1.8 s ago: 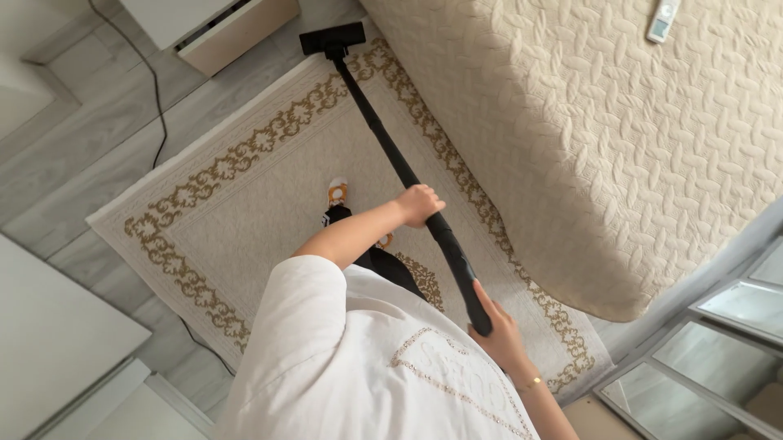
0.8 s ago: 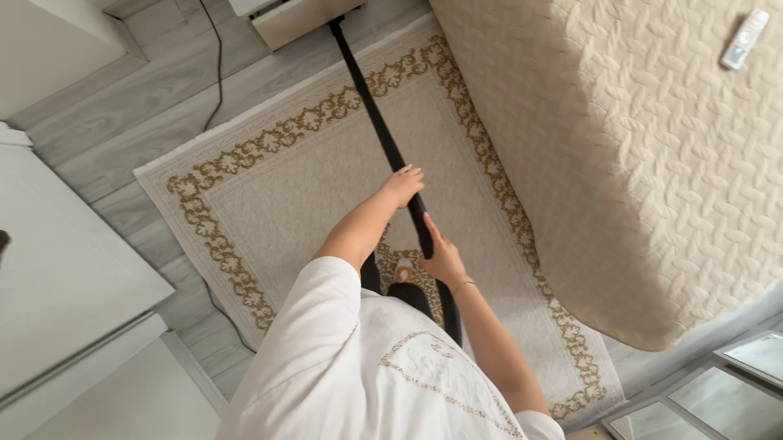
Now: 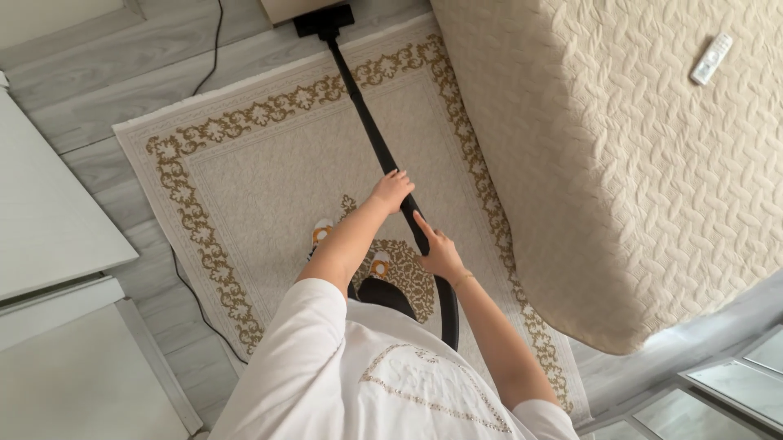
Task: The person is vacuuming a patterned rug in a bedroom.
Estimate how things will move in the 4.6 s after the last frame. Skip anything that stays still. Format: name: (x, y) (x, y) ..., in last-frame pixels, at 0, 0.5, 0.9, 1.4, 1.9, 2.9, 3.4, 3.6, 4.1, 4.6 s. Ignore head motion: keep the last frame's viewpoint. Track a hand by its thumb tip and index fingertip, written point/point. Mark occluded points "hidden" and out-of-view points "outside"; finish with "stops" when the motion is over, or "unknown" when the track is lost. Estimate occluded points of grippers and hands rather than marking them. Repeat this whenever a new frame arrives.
black vacuum wand with floor head: (374, 137) (326, 98) (304, 116) (299, 197) (290, 192) (190, 210) (135, 221) (131, 209) (121, 92) (53, 12)
left hand: (400, 205)/(409, 189) (350, 172)/(359, 158) (329, 207)/(337, 181) (333, 279)/(338, 254) (328, 273)/(337, 246) (234, 299)/(242, 279) (212, 273)/(203, 262) (225, 248)/(217, 243) (210, 142)/(212, 133) (135, 85)/(142, 71)
right hand: (424, 257)/(417, 211) (352, 222)/(351, 174) (337, 240)/(328, 194) (339, 326)/(327, 280) (334, 318)/(318, 272) (216, 356)/(195, 308) (185, 415)/(177, 342) (185, 414)/(179, 328) (187, 227)/(163, 174) (113, 142)/(80, 90)

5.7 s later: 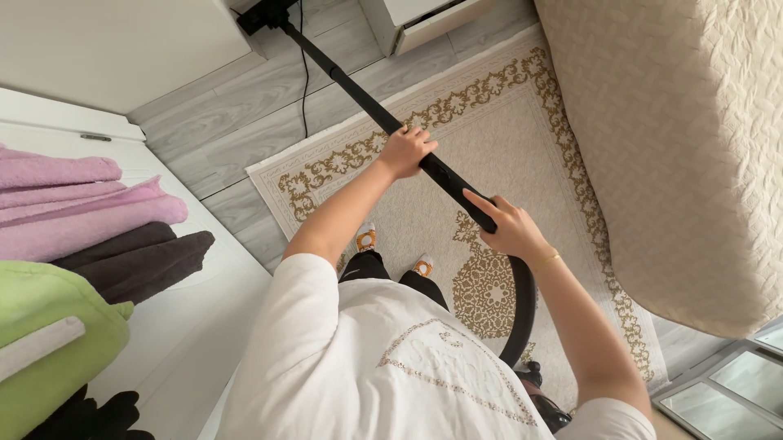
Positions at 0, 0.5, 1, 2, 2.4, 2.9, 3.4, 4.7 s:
black vacuum wand with floor head: (377, 112) (370, 127) (367, 124) (408, 189) (364, 145) (385, 213) (423, 296) (281, 285)
left hand: (429, 156)/(428, 149) (400, 174)/(412, 165) (395, 178)/(401, 148) (431, 246)/(443, 232) (382, 221)/(389, 193) (399, 262)/(414, 244) (445, 334)/(452, 326) (320, 312)/(330, 298)
right hand: (485, 231)/(466, 192) (446, 253)/(432, 210) (433, 231)/(420, 186) (472, 314)/(459, 276) (412, 249)/(404, 205) (435, 329)/(431, 287) (486, 435)/(483, 387) (355, 402)/(338, 362)

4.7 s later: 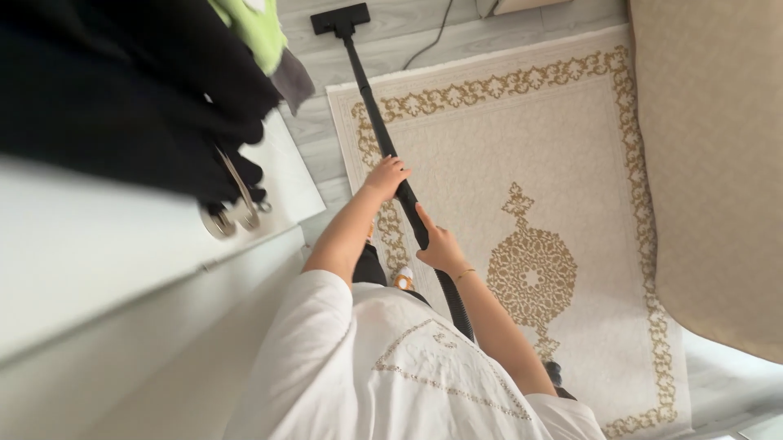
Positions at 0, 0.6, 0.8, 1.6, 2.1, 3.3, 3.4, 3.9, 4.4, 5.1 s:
black vacuum wand with floor head: (378, 125) (407, 202) (389, 178) (322, 175) (361, 261) (324, 144) (330, 141) (450, 246) (497, 339) (390, 328)
white door with hanging clothes: (122, 189) (122, 189) (122, 189) (122, 189) (122, 189) (70, 176) (73, 176) (230, 131) (307, 144) (382, 157)
left hand: (393, 185)/(408, 171) (455, 287)/(455, 259) (439, 259)/(437, 236) (340, 230)/(351, 222) (393, 325)/(395, 319) (204, 223)/(133, 249) (210, 219)/(149, 243) (289, 185)/(221, 204) unknown
right hand: (424, 253)/(420, 203) (479, 345)/(475, 291) (463, 318)/(457, 266) (364, 301)/(353, 255) (416, 404)/(414, 356) (343, 213)/(358, 196) (357, 212)/(367, 204) (473, 405)/(481, 380) outside outside

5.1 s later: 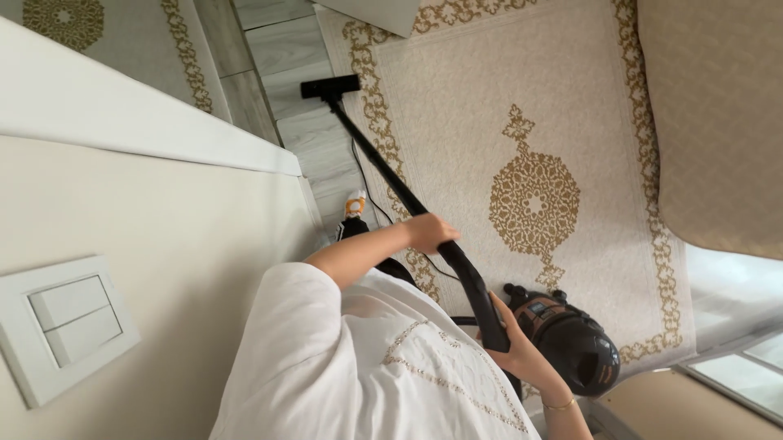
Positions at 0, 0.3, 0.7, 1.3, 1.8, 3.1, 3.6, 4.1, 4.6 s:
black vacuum wand with floor head: (394, 181) (364, 155) (314, 68) (348, 152) (386, 232) (404, 280) (415, 293) (370, 197) (386, 270)
left hand: (446, 249)/(448, 242) (414, 207)/(418, 199) (345, 133)/(356, 116) (378, 195)/(387, 180) (419, 279)/(428, 273) (425, 315)/(436, 304) (454, 356)/(458, 346) (390, 239)/(405, 225) (403, 302)/(414, 293)
right hand: (478, 349)/(486, 295) (446, 300)/(454, 246) (376, 197)/(372, 144) (411, 275)/(409, 227) (454, 376)/(460, 334) (464, 407)/(462, 366) outside/(487, 398) (423, 321)/(421, 279) (438, 399)/(434, 360)

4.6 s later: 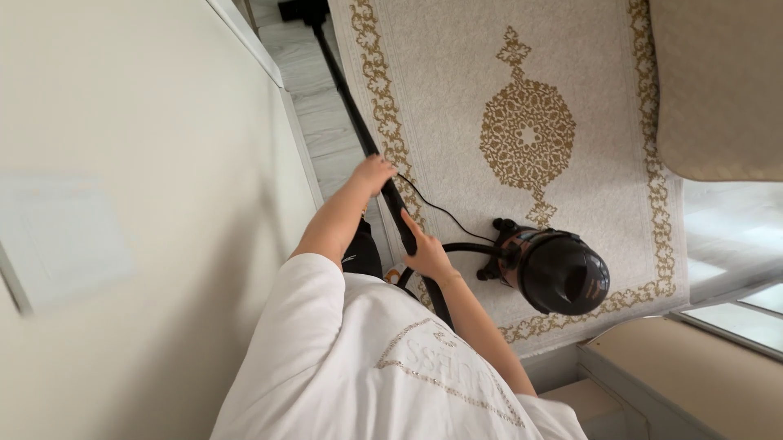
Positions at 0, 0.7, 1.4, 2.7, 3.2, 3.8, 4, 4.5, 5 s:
black vacuum wand with floor head: (358, 125) (433, 279) (421, 210) (595, 133) outside outside (602, 23) (587, 56) outside
left hand: (379, 182)/(392, 173) (485, 385)/(486, 369) (434, 251)/(436, 241) (566, 210)/(580, 210) (608, 40)/(600, 63) (579, 82)/(561, 86) (579, 121)/(564, 125) (559, 170)/(547, 162) (601, 9)/(587, 18)
right hand: (409, 256)/(405, 208) outside/(534, 417) (534, 387)/(525, 321) (590, 280)/(613, 245) (616, 94)/(646, 51) (565, 86)/(592, 60) (556, 142)/(583, 113) (550, 180)/(575, 152) (586, 13)/outside

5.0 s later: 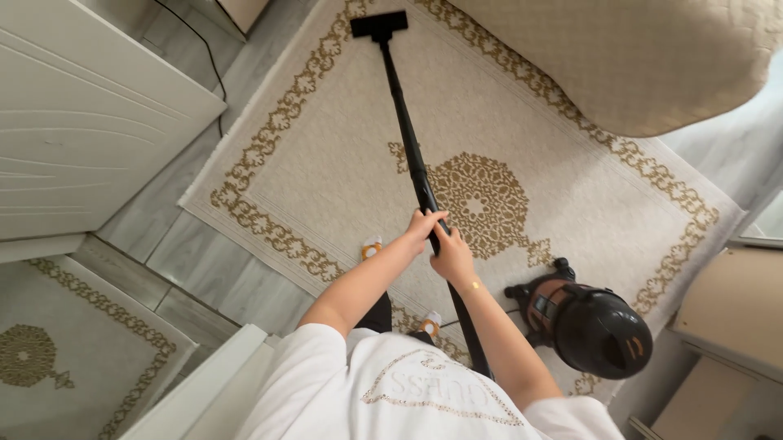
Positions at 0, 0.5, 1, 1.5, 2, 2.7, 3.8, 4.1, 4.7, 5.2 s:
black vacuum wand with floor head: (407, 132) (383, 78) (428, 224) (448, 259) (431, 127) (436, 125) (451, 167) (442, 119) (438, 147) (474, 270)
left hand: (447, 215)/(442, 217) (401, 180)/(407, 183) (455, 265)/(453, 275) (475, 335)/(473, 339) (455, 187)/(451, 190) (453, 192)/(448, 200) (474, 226)/(465, 228) (462, 182)/(451, 189) (453, 219)/(444, 224) (515, 357)/(495, 352)
right hand: (437, 254)/(432, 216) (404, 180)/(397, 141) (458, 372)/(456, 326) (471, 429)/(484, 389) (440, 261)/(451, 216) (447, 248)/(450, 203) (467, 317)/(477, 274) (448, 237)/(455, 196) (444, 265)/(445, 239) (512, 416)/(510, 389)

